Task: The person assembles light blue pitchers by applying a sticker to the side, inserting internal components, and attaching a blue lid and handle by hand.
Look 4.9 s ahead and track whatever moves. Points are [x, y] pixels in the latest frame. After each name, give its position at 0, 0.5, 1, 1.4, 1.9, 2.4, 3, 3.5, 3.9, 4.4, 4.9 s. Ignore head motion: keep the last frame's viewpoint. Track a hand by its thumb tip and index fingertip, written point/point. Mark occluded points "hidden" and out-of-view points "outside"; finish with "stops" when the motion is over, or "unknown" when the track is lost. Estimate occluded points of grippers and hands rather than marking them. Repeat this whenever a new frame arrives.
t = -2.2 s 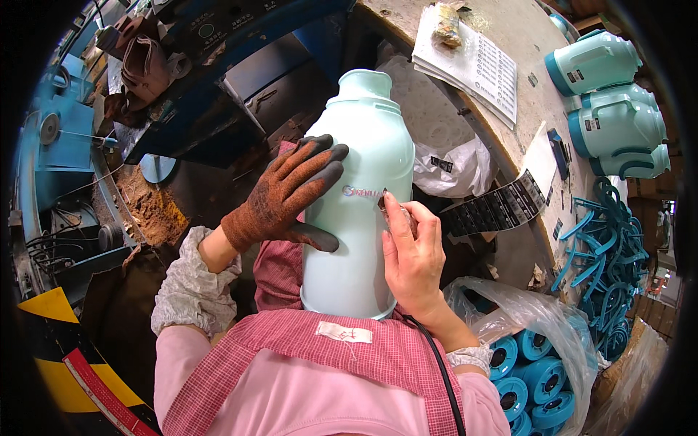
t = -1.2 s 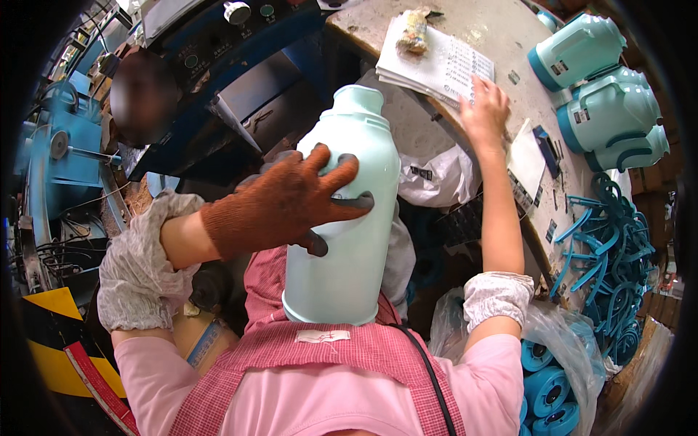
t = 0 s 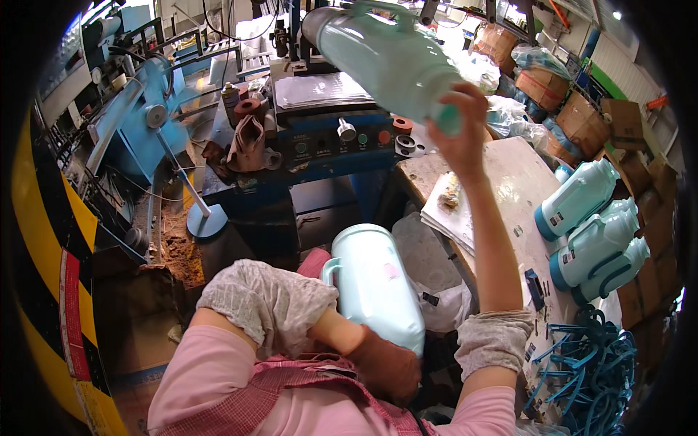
light blue pitcher with green avocado print: [387, 63] [346, 32] hidden hidden hidden hidden hidden hidden hidden hidden hidden
light blue pitcher with balloon print: [373, 294] [373, 297] [373, 297] [370, 307] [384, 304] [405, 297] [381, 312] [373, 338] [374, 299] [369, 326] [396, 317]
round blue screw lid: hidden hidden [544, 415] outside outside [484, 260] [412, 219] [415, 228] [427, 224] [391, 261] [399, 235]
left hand: [386, 399]/[391, 394] [393, 211]/[396, 193] [351, 155]/[352, 144] [341, 202]/[353, 205] [370, 216]/[380, 210] [415, 231]/[419, 193] [361, 274]/[406, 199] [395, 269]/[422, 238] [382, 265]/[407, 219] [359, 237]/[370, 205] [304, 236]/[316, 209]
right hand: [432, 120]/[442, 99] [366, 64]/[352, 47] [407, 215]/[414, 199] outside outside [508, 297]/[513, 271] [474, 279]/[465, 250] [414, 298]/[460, 256] [397, 268]/[427, 230] [388, 211]/[388, 207] [450, 253]/[460, 245]

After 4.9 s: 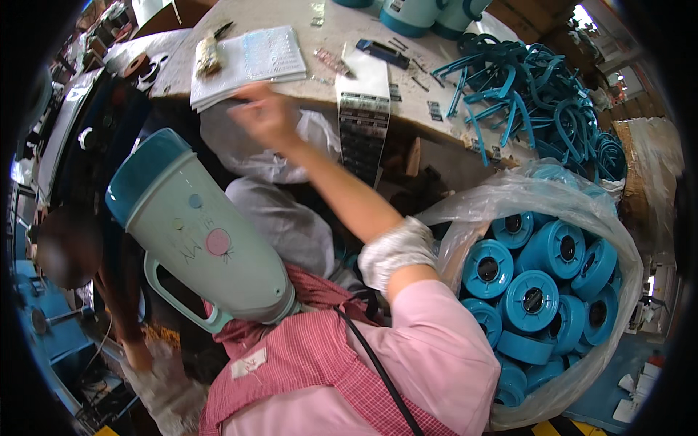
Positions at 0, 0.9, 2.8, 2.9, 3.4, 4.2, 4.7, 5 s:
light blue pitcher with balloon print: [213, 242] [240, 292] [113, 314] [194, 87] [249, 24] outside stops
plain light blue pitcher: hidden hidden hidden hidden [308, 425] [170, 305] [147, 237] [142, 270]
round blue screw lid: [147, 174] hidden hidden [208, 232] [250, 125] [323, 17] stops
blue carry handle: hidden [547, 118] hidden [197, 195] hidden hidden hidden outside
left hand: [126, 260]/[100, 242] [225, 226]/[222, 192] [80, 243]/[76, 211] [107, 162]/[104, 132] [259, 389]/[249, 395] [197, 371]/[193, 369] [30, 246]/[21, 222] [60, 313]/[43, 294]
right hand: [234, 112]/[236, 95] [514, 90]/[516, 98] [194, 174]/[171, 150] [218, 76]/[208, 50] outside [190, 326]/[191, 318] [224, 215]/[213, 208] [230, 154]/[228, 150]

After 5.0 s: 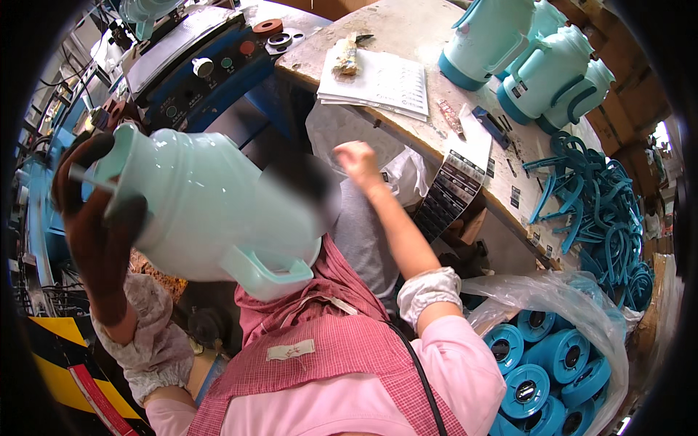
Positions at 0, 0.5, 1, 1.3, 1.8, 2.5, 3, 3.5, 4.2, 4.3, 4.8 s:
plain light blue pitcher: [207, 207] [275, 233] outside [326, 174] [352, 240] [366, 230] [309, 221] [301, 225] [291, 229] [295, 217] [313, 221]
white sealing ring: hidden [377, 161] [404, 180] [440, 172] [379, 245] hidden hidden hidden hidden hidden hidden
small black label sticker: hidden hidden hidden hidden hidden hidden [458, 155] [338, 266] [343, 300] hidden hidden
left hand: [128, 197]/[117, 167] [241, 271]/[229, 245] outside [342, 181]/[369, 119] [383, 279]/[384, 175] [366, 264]/[370, 165] [282, 116]/[294, 115] [269, 126]/[281, 129] [240, 134]/[256, 134] [248, 109]/[254, 117] [357, 128]/[357, 114]
right hand: [337, 154]/[336, 149] [377, 157]/[378, 147] [401, 171]/[396, 170] [444, 174]/[432, 174] [396, 251]/[380, 244] [442, 185]/[431, 174] [458, 154]/[462, 152] [343, 270]/[338, 246] [376, 164]/[377, 157] [426, 116]/[423, 108] [439, 120]/[453, 116]

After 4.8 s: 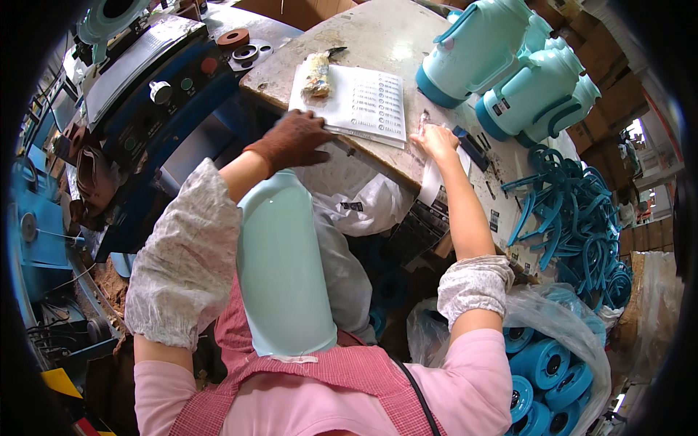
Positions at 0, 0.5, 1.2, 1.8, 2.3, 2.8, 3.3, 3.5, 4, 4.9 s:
light blue pitcher with green avocado print: [109, 16] [109, 16] hidden hidden hidden hidden hidden hidden hidden [216, 163]
plain light blue pitcher: [284, 267] [284, 267] [284, 267] [277, 258] [276, 255] [273, 254] [276, 258] [283, 255] [286, 61] outside
small tape-wrapped knife: [424, 123] [392, 128] hidden hidden [309, 258] [324, 246] [369, 182] [385, 161] [416, 118] [416, 118]
clear logo sticker: hidden [385, 126] hidden hidden [267, 244] [271, 248] [269, 245] hidden hidden hidden
left hand: [324, 158]/[323, 141] [355, 177]/[365, 147] [346, 165]/[363, 134] [242, 278]/[251, 227] [249, 313]/[236, 232] [248, 310]/[244, 235] [248, 301]/[281, 254] [272, 290]/[317, 250] [122, 11]/[123, 3] [275, 266]/[269, 263]
right hand: [411, 138]/[426, 132] [398, 148]/[393, 128] [388, 132]/[369, 119] [366, 102]/[350, 98] [305, 275]/[282, 257] [322, 249]/[292, 247] [373, 162]/[366, 144] [293, 131]/[294, 107] [423, 51]/outside outside

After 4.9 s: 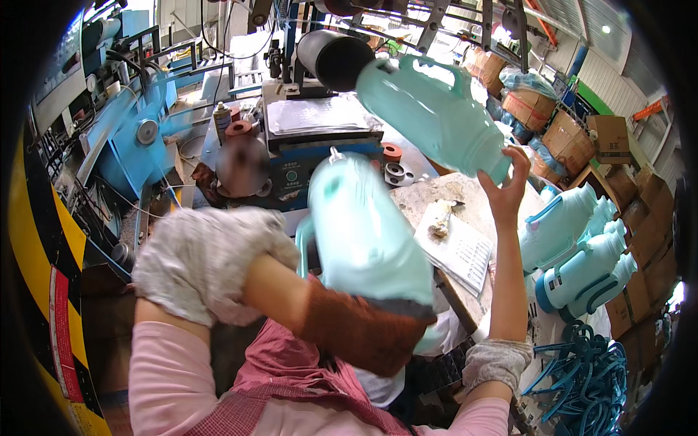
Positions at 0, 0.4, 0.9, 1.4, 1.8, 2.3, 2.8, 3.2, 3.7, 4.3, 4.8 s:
light blue pitcher with green avocado print: [365, 240] [361, 334] [361, 334] [361, 334] [361, 334] [363, 333] [375, 330] [369, 329] [367, 324] [360, 339] [352, 333]
plain light blue pitcher: [436, 114] [355, 81] [335, 59] [349, 71] [361, 82] [378, 99] stops
round blue screw lid: hidden hidden hidden hidden outside outside [416, 269] [399, 264] [394, 256] [393, 271] [382, 265]
left hand: [385, 321]/[382, 318] [403, 298]/[418, 279] [353, 206]/[358, 182] [329, 185]/[329, 165] [331, 228]/[343, 219] [368, 248]/[376, 236] [395, 258]/[394, 222] [347, 297]/[388, 221] [349, 289]/[382, 221] [366, 306]/[396, 254] [369, 286]/[385, 245]
right hand: [482, 173]/[504, 151] [380, 133]/[378, 105] [347, 89]/[340, 62] [455, 320]/[460, 309] outside outside [445, 302]/[446, 271] [447, 289]/[442, 266] [438, 275]/[432, 255] [392, 323]/[427, 269] [375, 274]/[401, 248]

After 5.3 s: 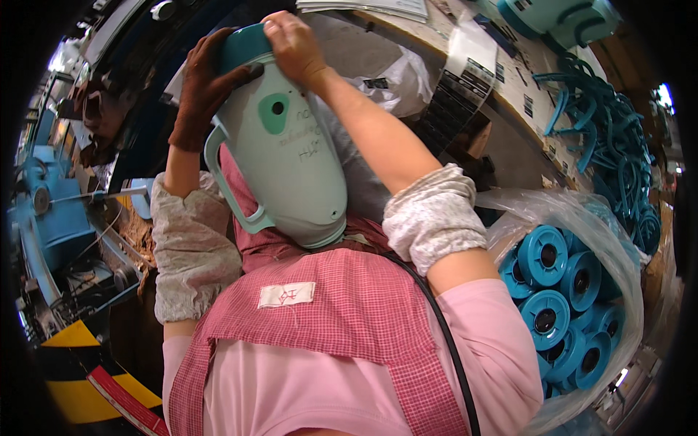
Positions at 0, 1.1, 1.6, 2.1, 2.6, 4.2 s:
light blue pitcher with green avocado print: [286, 150] [271, 161] [284, 138] [261, 148] [249, 156] [319, 187]
round blue screw lid: [245, 49] [189, 86] [228, 60] [189, 77] [177, 84] hidden
left hand: [253, 71]/[234, 32] [181, 122]/[155, 90] [157, 96]/[163, 72] [196, 113]/[151, 64] [182, 130]/[134, 84] outside
right hand: [266, 25]/[265, 21] [223, 43]/[207, 58] [310, 7]/[264, 18] [221, 20]/[201, 39] [218, 21]/[191, 47] outside

